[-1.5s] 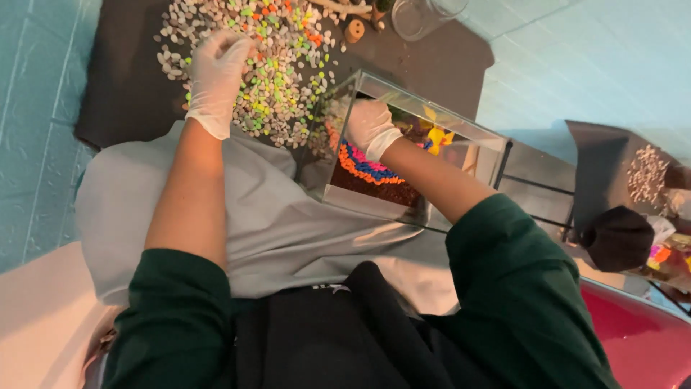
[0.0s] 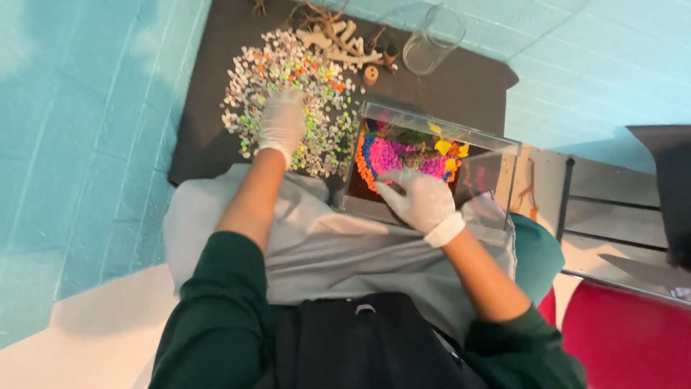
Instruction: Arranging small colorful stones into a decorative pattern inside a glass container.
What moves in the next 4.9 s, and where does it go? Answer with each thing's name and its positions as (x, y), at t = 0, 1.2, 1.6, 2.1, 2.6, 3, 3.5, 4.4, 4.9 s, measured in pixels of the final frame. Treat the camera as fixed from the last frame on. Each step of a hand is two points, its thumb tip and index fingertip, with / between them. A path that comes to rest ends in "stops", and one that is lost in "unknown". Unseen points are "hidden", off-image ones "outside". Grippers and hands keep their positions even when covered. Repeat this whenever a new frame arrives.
small orange stone: (336, 85) (341, 72) (363, 150) (388, 169) hidden hidden hidden hidden hidden
left hand: (300, 113)/(303, 101) (336, 81)/(338, 77) (358, 150)/(357, 142) (386, 164)/(386, 160) (279, 101)/(280, 107) (287, 110)/(297, 111) (295, 111)/(304, 112) stops
right hand: (382, 188)/(382, 179) (383, 174)/(388, 170) (389, 169)/(390, 162) (388, 173)/(391, 164) (382, 168)/(380, 161) (367, 140)/(373, 141) (358, 140)/(367, 145) stops

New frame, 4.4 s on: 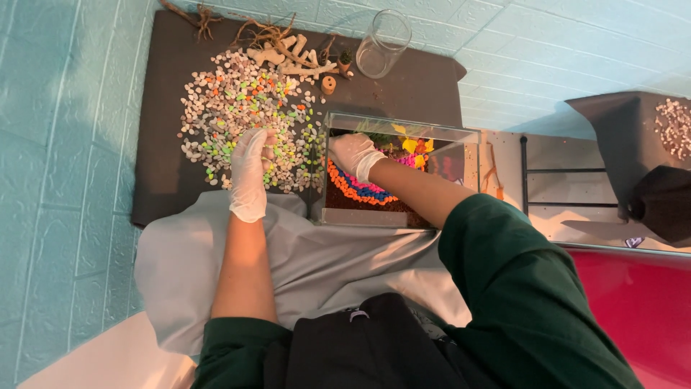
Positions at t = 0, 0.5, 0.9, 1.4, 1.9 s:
left hand: (263, 133)/(274, 134) (262, 133)/(273, 132) (261, 133)/(273, 132) (244, 137)/(250, 135) (261, 151)/(270, 142)
right hand: (329, 151)/(336, 155) (329, 150)/(335, 153) (330, 151)/(334, 154) (332, 151)/(336, 152) (356, 220)/(353, 187)

